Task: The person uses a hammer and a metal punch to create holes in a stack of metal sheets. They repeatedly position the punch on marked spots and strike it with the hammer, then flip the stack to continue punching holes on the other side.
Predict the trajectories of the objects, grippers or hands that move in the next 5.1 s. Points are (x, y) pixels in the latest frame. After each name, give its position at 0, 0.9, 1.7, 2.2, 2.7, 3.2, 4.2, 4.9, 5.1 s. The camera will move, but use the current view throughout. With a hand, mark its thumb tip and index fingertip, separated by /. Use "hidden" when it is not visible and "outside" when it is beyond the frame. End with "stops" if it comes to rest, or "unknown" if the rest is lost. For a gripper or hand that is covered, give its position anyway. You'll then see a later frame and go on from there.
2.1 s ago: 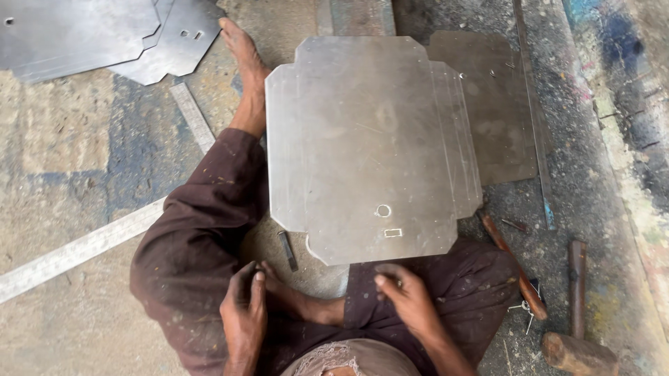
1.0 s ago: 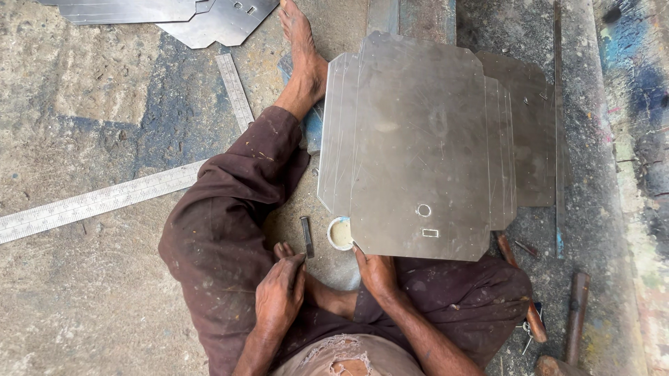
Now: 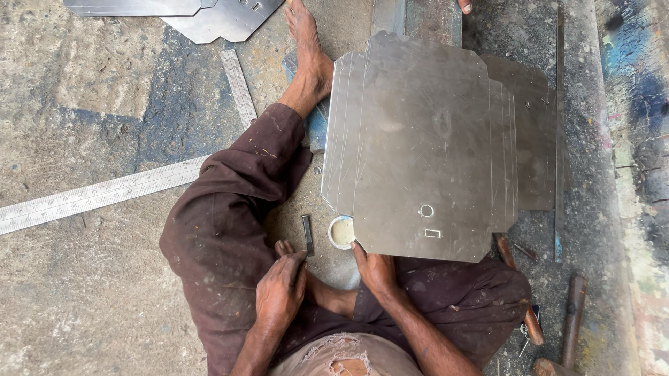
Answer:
thin marking stick: (352, 241) hidden (365, 263) (439, 262) (423, 215) (424, 220) (419, 217) (424, 214) (424, 221)
left hand: (304, 268)/(301, 254) (304, 266)/(301, 251) (285, 256)/(284, 243) (330, 202)/(328, 184) (423, 179)/(424, 151) (424, 190)/(423, 158) (427, 191)/(428, 158) unknown
right hand: (352, 247)/(358, 243) (362, 245)/(364, 237) (380, 268)/(378, 262) (458, 269)/(461, 264) (437, 218)/(437, 211) (434, 224)/(436, 216) (427, 222)/(428, 215) (435, 220)/(437, 210) (435, 223)/(437, 215)

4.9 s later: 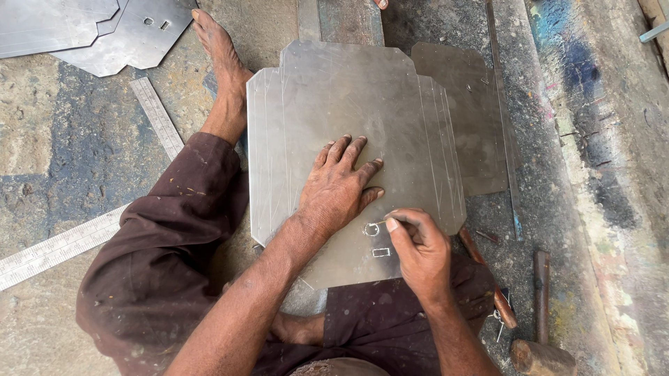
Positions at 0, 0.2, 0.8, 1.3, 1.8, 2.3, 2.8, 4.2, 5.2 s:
thin marking stick: (380, 221) (382, 229) (382, 231) (385, 249) (379, 248) (391, 248) (391, 252) (380, 252) (395, 252)
right hand: (392, 226)/(393, 216) (394, 229)/(393, 221) (394, 233)/(394, 223) (398, 252)/(399, 245) (392, 252)/(392, 245) (405, 252)/(406, 244) (399, 261)/(401, 254) (389, 262)/(390, 256) (406, 254)/(406, 246)

